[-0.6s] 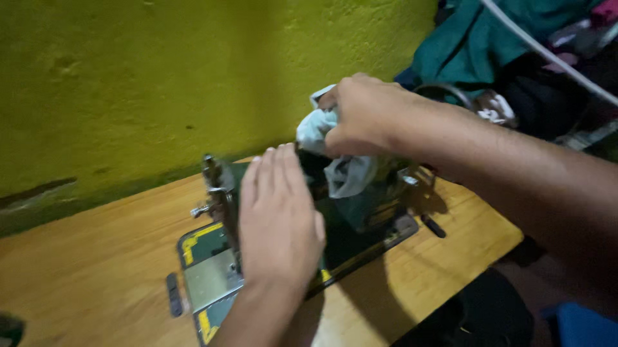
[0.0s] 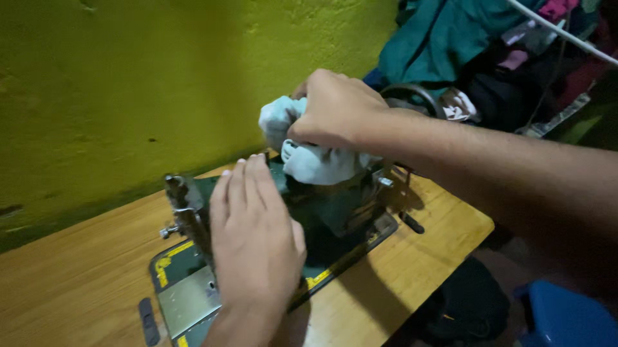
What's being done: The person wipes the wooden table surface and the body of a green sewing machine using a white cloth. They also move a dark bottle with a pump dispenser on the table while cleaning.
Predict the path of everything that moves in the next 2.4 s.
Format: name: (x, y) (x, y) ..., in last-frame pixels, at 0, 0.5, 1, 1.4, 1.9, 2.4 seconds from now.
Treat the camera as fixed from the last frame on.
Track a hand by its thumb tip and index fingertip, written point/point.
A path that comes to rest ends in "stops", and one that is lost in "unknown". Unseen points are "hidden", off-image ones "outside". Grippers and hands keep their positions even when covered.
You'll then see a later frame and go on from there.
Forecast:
white cloth: (307, 145) (339, 206) (384, 110) (387, 105) (410, 105) (484, 93)
left hand: (285, 215)/(255, 156) (279, 218)/(245, 154) (291, 227)/(248, 153) (294, 220)/(261, 153) (365, 199)/(344, 135) (447, 128)/(428, 99)
right hand: (296, 134)/(296, 101) (346, 211)/(339, 184) (400, 130)/(379, 92) (397, 105)/(370, 87) (426, 122)/(403, 107) (500, 111)/(478, 88)

